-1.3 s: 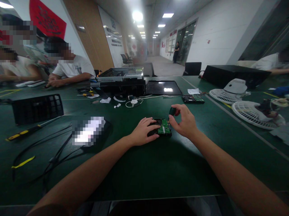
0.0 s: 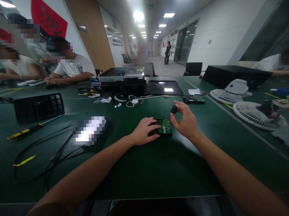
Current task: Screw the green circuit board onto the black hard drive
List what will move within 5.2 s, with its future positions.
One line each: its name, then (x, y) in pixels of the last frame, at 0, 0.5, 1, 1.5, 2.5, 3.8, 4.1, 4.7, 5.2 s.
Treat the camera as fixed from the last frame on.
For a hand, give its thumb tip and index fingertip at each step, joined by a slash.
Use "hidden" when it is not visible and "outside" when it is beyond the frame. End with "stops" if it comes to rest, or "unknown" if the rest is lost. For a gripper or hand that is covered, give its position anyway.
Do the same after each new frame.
green-handled screwdriver: (173, 112) (174, 112) (174, 113) (172, 113) (173, 113) (174, 113) (175, 113) (201, 112) (200, 119)
right hand: (171, 115)/(174, 106) (171, 114)/(174, 106) (171, 115)/(173, 106) (170, 116)/(172, 106) (170, 115)/(175, 106) (171, 115)/(174, 104) (171, 115)/(177, 102) (197, 111)/(198, 109) (190, 114)/(189, 113)

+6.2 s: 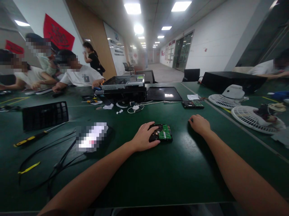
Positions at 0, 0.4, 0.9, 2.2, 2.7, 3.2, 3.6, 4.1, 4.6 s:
green-handled screwdriver: hidden hidden hidden (190, 123) (175, 136) (176, 136) (188, 123) (184, 121) (176, 121)
left hand: (159, 142)/(159, 126) (160, 141)/(155, 123) (158, 144)/(154, 122) (142, 124)/(138, 132) (139, 122)/(137, 133) (141, 126)/(138, 132) (143, 128)/(141, 133) (143, 128)/(139, 134) (143, 127)/(137, 134)
right hand: (189, 120)/(191, 120) (190, 120)/(191, 120) (191, 120)/(191, 121) (185, 122)/(185, 123) (169, 137)/(168, 138) (168, 137)/(167, 137) (184, 120)/(182, 114) (184, 116)/(185, 110) (177, 122)/(179, 114)

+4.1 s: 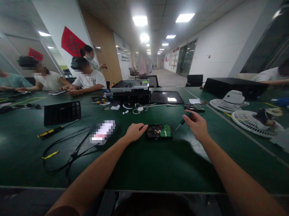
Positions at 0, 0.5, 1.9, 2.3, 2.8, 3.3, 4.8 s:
green-handled screwdriver: (183, 121) (177, 120) (174, 121) stops
left hand: (148, 125)/(143, 132) (147, 125)/(141, 131) (146, 124)/(143, 132) (146, 124)/(144, 132) (146, 125)/(144, 131) (151, 132)/(149, 122) (152, 137)/(151, 123)
right hand: (183, 115)/(185, 111) (177, 121)/(179, 114) (173, 124)/(177, 114) (174, 124)/(177, 113) stops

